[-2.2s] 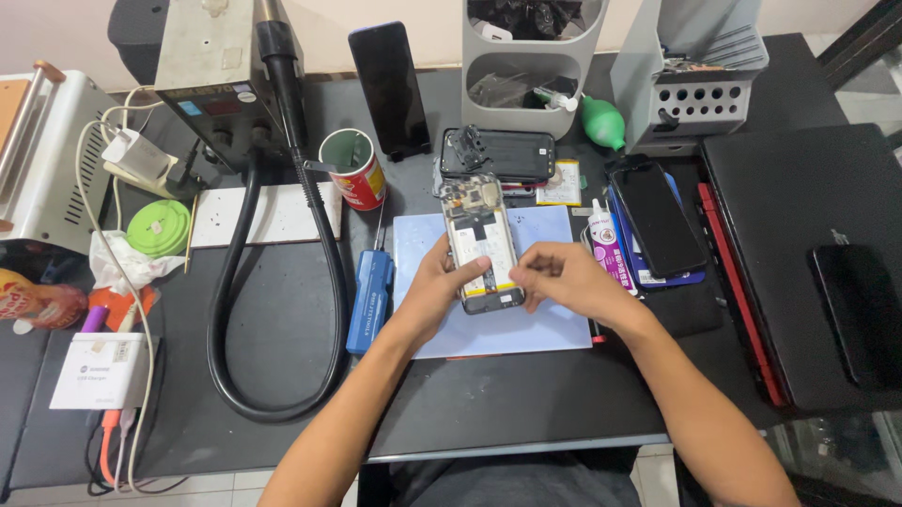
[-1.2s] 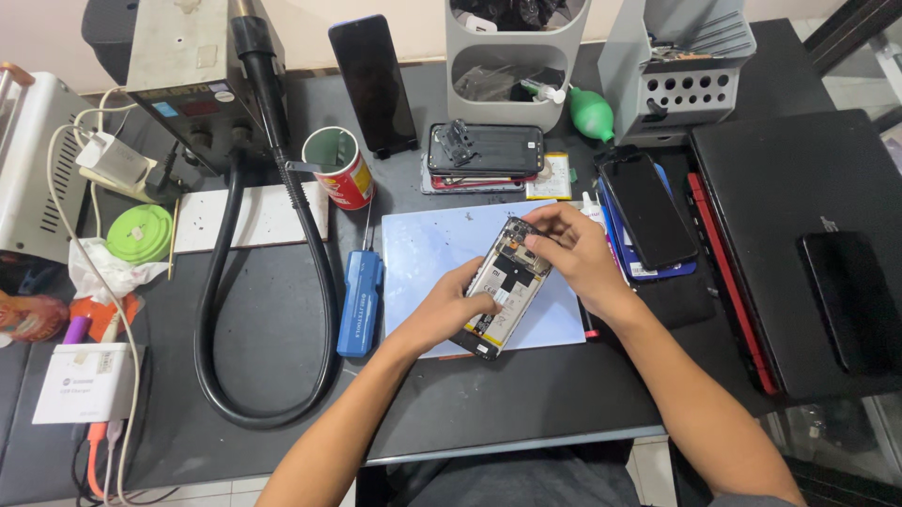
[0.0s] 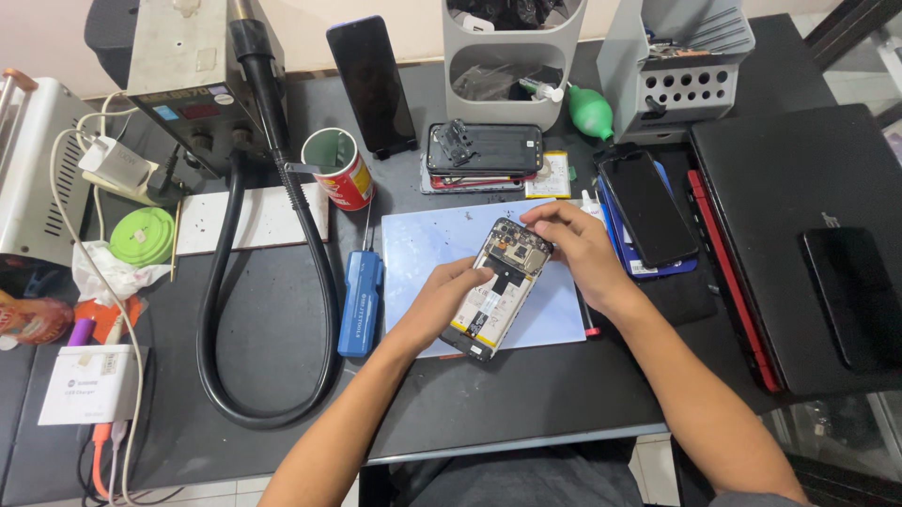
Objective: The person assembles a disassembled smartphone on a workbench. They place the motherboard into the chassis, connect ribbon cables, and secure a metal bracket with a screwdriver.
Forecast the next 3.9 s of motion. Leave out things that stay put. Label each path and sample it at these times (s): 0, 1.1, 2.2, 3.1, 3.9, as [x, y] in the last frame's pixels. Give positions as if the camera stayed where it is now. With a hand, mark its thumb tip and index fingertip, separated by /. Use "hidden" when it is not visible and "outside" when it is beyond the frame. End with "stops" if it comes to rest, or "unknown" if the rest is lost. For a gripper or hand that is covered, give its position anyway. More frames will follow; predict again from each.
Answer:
open smartphone chassis with battery: [496, 287] [442, 244] [478, 258] [491, 283] [502, 282]
black motherboard cover bracket: [455, 141] [463, 138] [527, 235] [510, 267] [493, 253]
left hand: [486, 274]/[503, 273] [424, 234]/[443, 222] [479, 277]/[490, 251] [459, 322]/[448, 255] [468, 298]/[449, 260]
right hand: [541, 226]/[526, 222] [441, 143]/[471, 126] [512, 245]/[514, 222] [508, 319]/[499, 253] [497, 243]/[487, 230]

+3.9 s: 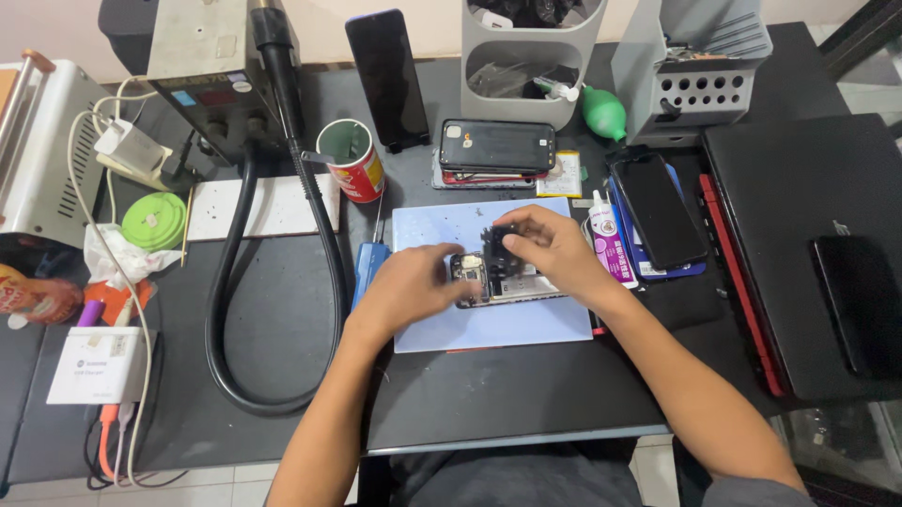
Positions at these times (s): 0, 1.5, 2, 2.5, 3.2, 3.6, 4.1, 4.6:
black motherboard cover bracket: [500, 251] [442, 225] [455, 234] [470, 250] [474, 272] [474, 277] stops
left hand: [474, 294]/[455, 256] [423, 204]/[432, 206] [438, 214]/[445, 217] [456, 234]/[457, 235] [462, 257]/[464, 259] [457, 263]/[462, 256] [461, 284]/[460, 258] [462, 283]/[459, 255]
right hand: [505, 241]/[496, 228] [456, 375]/[457, 366] [501, 239]/[502, 232] [521, 212]/[523, 208] [482, 265]/[477, 247] [482, 270]/[476, 252] [478, 275]/[472, 257] [474, 282]/[470, 254]

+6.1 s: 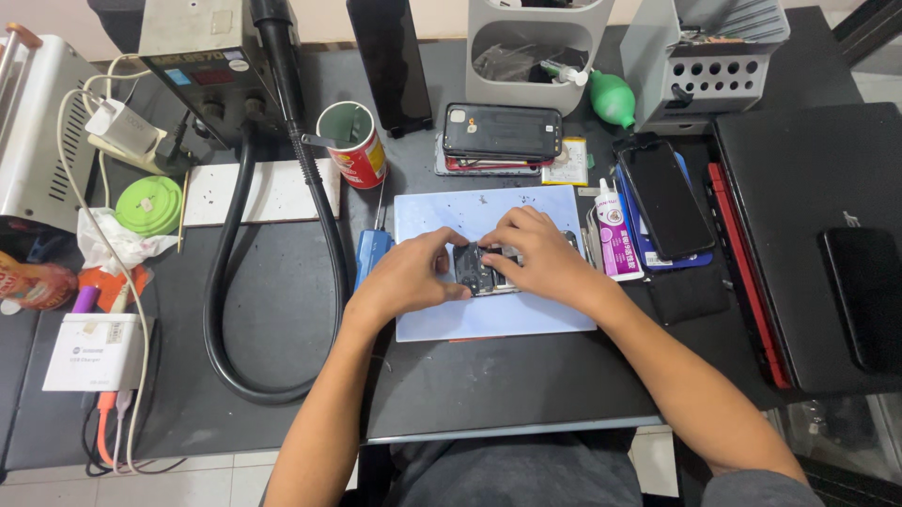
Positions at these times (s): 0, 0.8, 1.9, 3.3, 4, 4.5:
precision screwdriver with red cap: [589, 258] [589, 258] [599, 275] [589, 194] [578, 200] [545, 220]
left hand: [466, 300]/[461, 245] [469, 292]/[469, 248] [469, 292]/[469, 245] [474, 260]/[470, 242] [469, 257]/[467, 243] [479, 242]/[472, 224]
right hand: [488, 264]/[486, 248] [507, 232]/[506, 225] [592, 283]/[611, 280] [583, 203]/[581, 182] [574, 210]/[573, 190] [549, 232]/[543, 212]

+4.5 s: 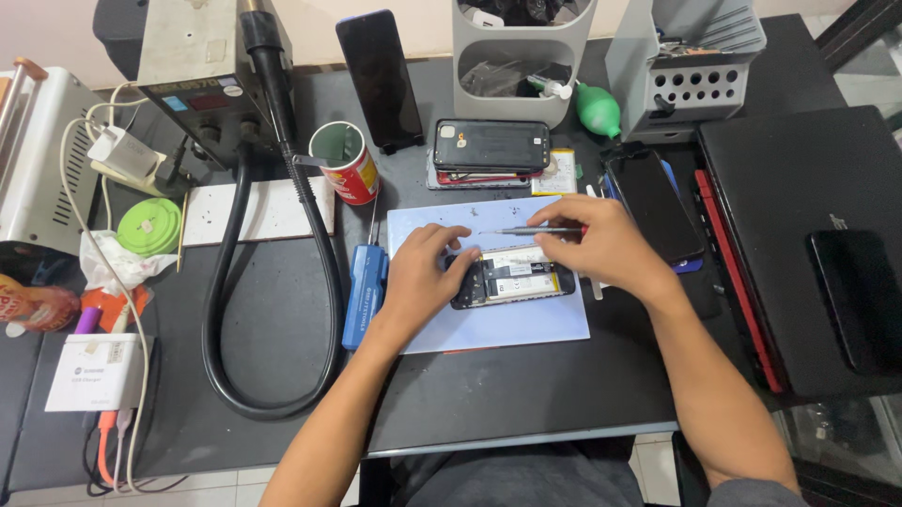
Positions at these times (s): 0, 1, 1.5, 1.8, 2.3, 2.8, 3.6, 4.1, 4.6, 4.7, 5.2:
precision screwdriver with red cap: [536, 231] [522, 229] [516, 229] [517, 229] [520, 230] [525, 229] [529, 227] [538, 223] [520, 229] [515, 232] [505, 235]
left hand: [474, 254]/[466, 236] [475, 259]/[471, 255] [475, 255]/[469, 254] [474, 253]/[468, 252] [475, 250]/[470, 249] [478, 250]/[473, 247] [484, 253]/[481, 247] [490, 258]/[489, 252] [486, 254]/[485, 247] [476, 243]/[473, 238] [469, 261]/[468, 251]
right hand: [542, 242]/[535, 223] [525, 233]/[531, 215] [519, 235]/[523, 203] [520, 234]/[525, 203] [520, 235]/[535, 203] [526, 230]/[543, 200] [528, 230]/[546, 194] [530, 229]/[576, 190] [508, 247]/[542, 199] [503, 250]/[533, 203] [494, 251]/[518, 202]

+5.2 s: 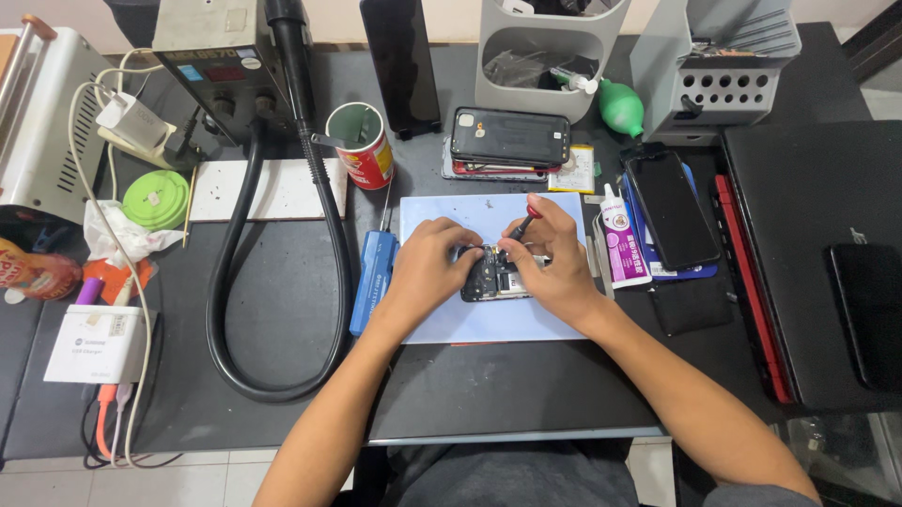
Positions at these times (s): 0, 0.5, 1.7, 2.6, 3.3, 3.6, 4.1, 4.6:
precision screwdriver with red cap: [519, 230] [518, 229] [502, 238] [499, 237] [506, 236] [553, 191] [554, 182] [562, 181]
right hand: [504, 244]/[533, 196] [503, 244]/[530, 193] [498, 260]/[503, 211] [501, 257]/[505, 204] [503, 255]/[517, 205] [538, 201]/[583, 156] [541, 184]/[592, 144] [551, 182]/[597, 138]

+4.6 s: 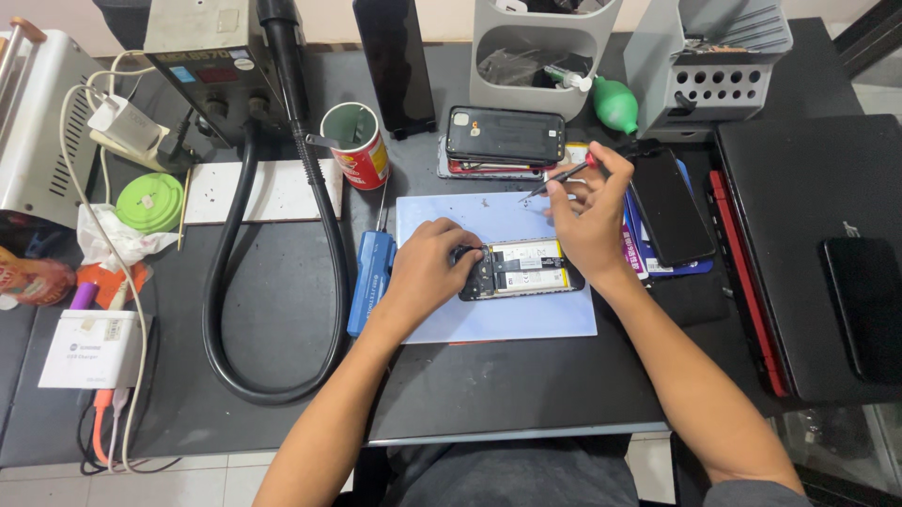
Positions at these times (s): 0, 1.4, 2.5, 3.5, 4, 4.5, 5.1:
precision screwdriver with red cap: [558, 179] [551, 188] [506, 227] [494, 237] [490, 240] [486, 245] [476, 255]
left hand: [477, 255]/[476, 248] [482, 250]/[479, 231] [485, 249]/[480, 245] [456, 254]/[455, 242] stops
right hand: [547, 180]/[591, 135] [545, 193]/[587, 144] [506, 238]/[528, 196] [488, 256]/[506, 207] [484, 261]/[500, 211] [481, 263]/[496, 215] [469, 276]/[469, 233]

